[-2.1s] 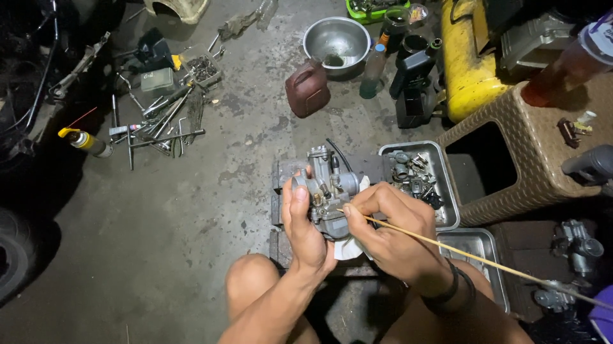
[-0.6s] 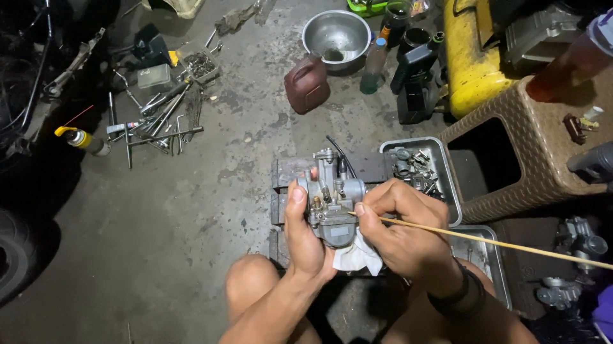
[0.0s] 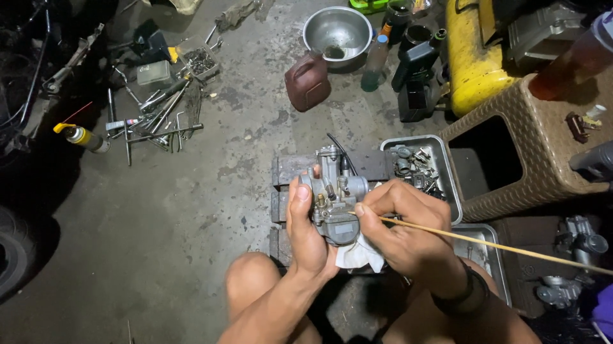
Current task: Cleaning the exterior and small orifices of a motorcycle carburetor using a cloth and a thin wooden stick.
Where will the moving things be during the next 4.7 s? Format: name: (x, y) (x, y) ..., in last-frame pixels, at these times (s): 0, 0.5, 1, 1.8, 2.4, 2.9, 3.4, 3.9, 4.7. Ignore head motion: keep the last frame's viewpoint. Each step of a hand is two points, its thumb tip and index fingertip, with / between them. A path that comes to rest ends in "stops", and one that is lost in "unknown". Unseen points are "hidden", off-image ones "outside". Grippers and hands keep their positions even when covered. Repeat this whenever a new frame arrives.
thin wooden stick: (481, 241) (478, 241) (478, 243) (484, 229) (482, 236) (485, 232) (483, 236) (487, 242) (492, 241)

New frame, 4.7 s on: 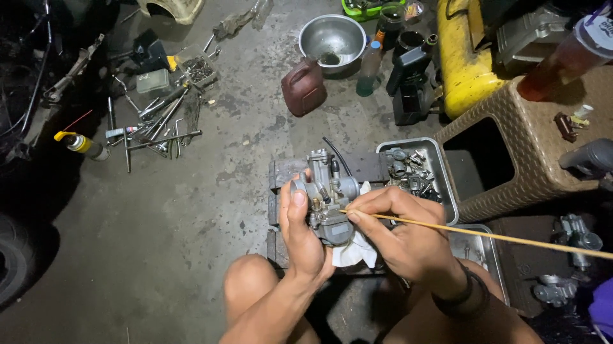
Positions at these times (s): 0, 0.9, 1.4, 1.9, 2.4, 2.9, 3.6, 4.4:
thin wooden stick: (477, 234) (471, 250) (471, 250) (466, 246) (466, 252) (474, 237) (466, 246) (472, 234)
white cloth: (354, 251) (352, 252) (352, 253) (352, 256) (353, 259) (352, 260) stops
left hand: (300, 194)/(306, 177) (297, 195)/(304, 177) (295, 194)/(305, 176) (296, 191)/(306, 174) (301, 189)/(310, 178) (297, 188)/(309, 176) (289, 187)/(313, 174) (287, 190)/(315, 176)
right hand: (352, 211)/(359, 215) (348, 217)/(357, 221) (347, 220)/(354, 223) (344, 219)/(353, 223) (336, 224)/(347, 222) (358, 208)/(366, 216) (351, 215)/(362, 220) (356, 221)/(370, 227)

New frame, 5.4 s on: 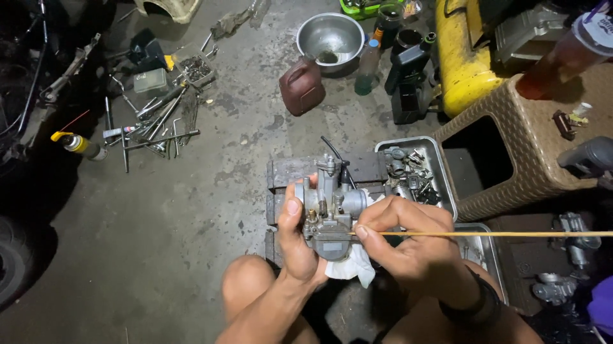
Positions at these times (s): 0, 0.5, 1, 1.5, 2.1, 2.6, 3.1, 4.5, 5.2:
grey metal carburetor: (328, 207) (327, 208) (320, 214) (322, 212) (327, 202) (332, 198) (333, 201) (341, 200) (337, 196)
thin wooden stick: (481, 234) (478, 245) (486, 237) (498, 236) (494, 251) (485, 249) (482, 248) (465, 239) (424, 271)
white cloth: (351, 268) (351, 268) (357, 266) (357, 265) (358, 259) (360, 255) (358, 256) (356, 259) (352, 258)
left hand: (296, 202)/(311, 187) (292, 202)/(312, 185) (276, 210)/(299, 185) (277, 205)/(311, 178) (290, 195)/(315, 174) (298, 194)/(308, 191) (301, 199)/(313, 177) (316, 193)/(328, 180) (321, 191)/(322, 178)
right hand: (361, 227)/(371, 236) (356, 233)/(366, 238) (397, 231)/(406, 230) (428, 199)/(411, 201) (423, 195)/(425, 187) (405, 184)/(392, 182) (397, 186)/(400, 179) (361, 213)/(369, 216) (343, 218)/(354, 228)

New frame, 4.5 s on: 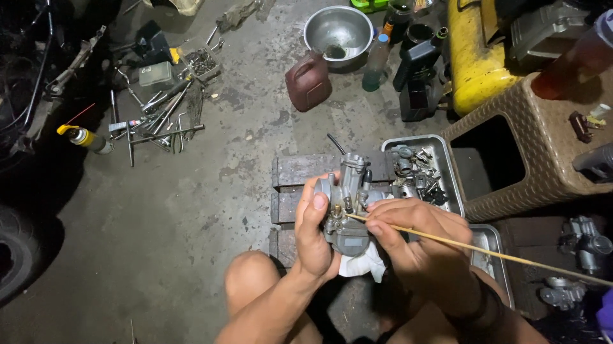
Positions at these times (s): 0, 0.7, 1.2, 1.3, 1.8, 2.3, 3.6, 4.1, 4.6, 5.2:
grey metal carburetor: (349, 203) (344, 198) (351, 204) (352, 204) (354, 204) (354, 204) (336, 195) stops
thin wooden stick: (480, 250) (435, 282) (487, 232) (488, 236) (493, 231) (495, 223) (478, 265) (480, 273) (483, 271) (479, 284)
white cloth: (363, 264) (359, 263) (357, 264) (357, 264) (355, 263) (358, 266) (353, 258) stops
left hand: (323, 196)/(335, 181) (327, 193)/(329, 179) (340, 198)/(340, 179) (342, 198)/(341, 179) (346, 196)/(343, 173) (343, 199)/(342, 177) (339, 195)/(323, 174) (348, 198)/(329, 173) (342, 194)/(328, 172) (341, 195)/(327, 173)
right hand: (370, 218)/(378, 222) (352, 224)/(363, 233) (376, 215)/(377, 215) (376, 215)/(376, 216) (377, 206)/(373, 217) (400, 210)/(397, 211) (365, 221)/(368, 222) stops

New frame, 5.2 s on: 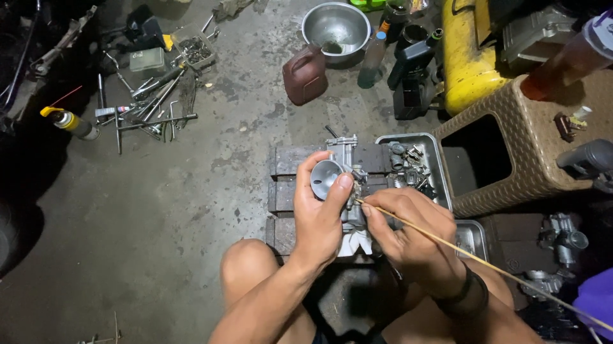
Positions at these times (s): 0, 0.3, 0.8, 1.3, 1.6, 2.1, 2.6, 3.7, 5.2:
grey metal carburetor: (342, 179) (339, 179) (338, 180) (335, 179) (335, 178) (337, 180) (337, 179) (343, 185) (362, 190)
thin wooden stick: (480, 261) (459, 271) (435, 277) (426, 277) (451, 273) (435, 273) (431, 274) (463, 275) (489, 214)
left hand: (346, 178)/(332, 157) (345, 179)/(329, 158) (342, 176)/(318, 155) (339, 176)/(316, 155) (339, 176)/(318, 156) (341, 176)/(319, 157) (343, 176)/(322, 158) (351, 182)/(325, 159) (350, 172)/(355, 166)
right hand: (371, 206)/(369, 202) (367, 209)/(367, 206) (357, 208)/(359, 209) (353, 209)/(355, 208) (361, 206)/(361, 207) (359, 207)/(356, 205) (357, 206)/(356, 206) (364, 208)/(364, 209) (378, 200)/(378, 209)

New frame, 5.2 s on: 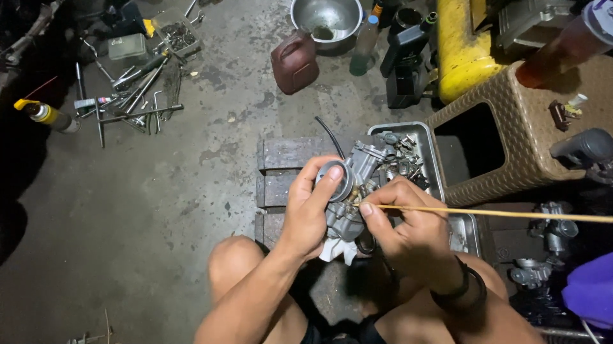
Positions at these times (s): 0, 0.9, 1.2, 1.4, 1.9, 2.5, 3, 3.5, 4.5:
grey metal carburetor: (351, 186) (347, 187) (347, 188) (346, 188) (346, 188) (348, 190) (342, 190) (338, 189) (343, 187)
thin wooden stick: (483, 212) (479, 222) (483, 212) (483, 200) (480, 207) (491, 180) (474, 255) (469, 255) (480, 199)
left hand: (338, 167)/(344, 161) (327, 167)/(337, 166) (325, 164)/(335, 163) (323, 163)/(334, 162) (322, 162)/(333, 162) (325, 168)/(337, 165) (308, 166)/(323, 165) (305, 173)/(318, 166) (325, 177)/(335, 174)
right hand: (367, 198)/(368, 207) (364, 204)/(367, 211) (364, 196)/(364, 208) (366, 196)/(366, 206) (362, 197)/(362, 208) (375, 200)/(377, 213) (364, 222)/(371, 223) (355, 216)/(359, 215) (368, 211)/(372, 218)

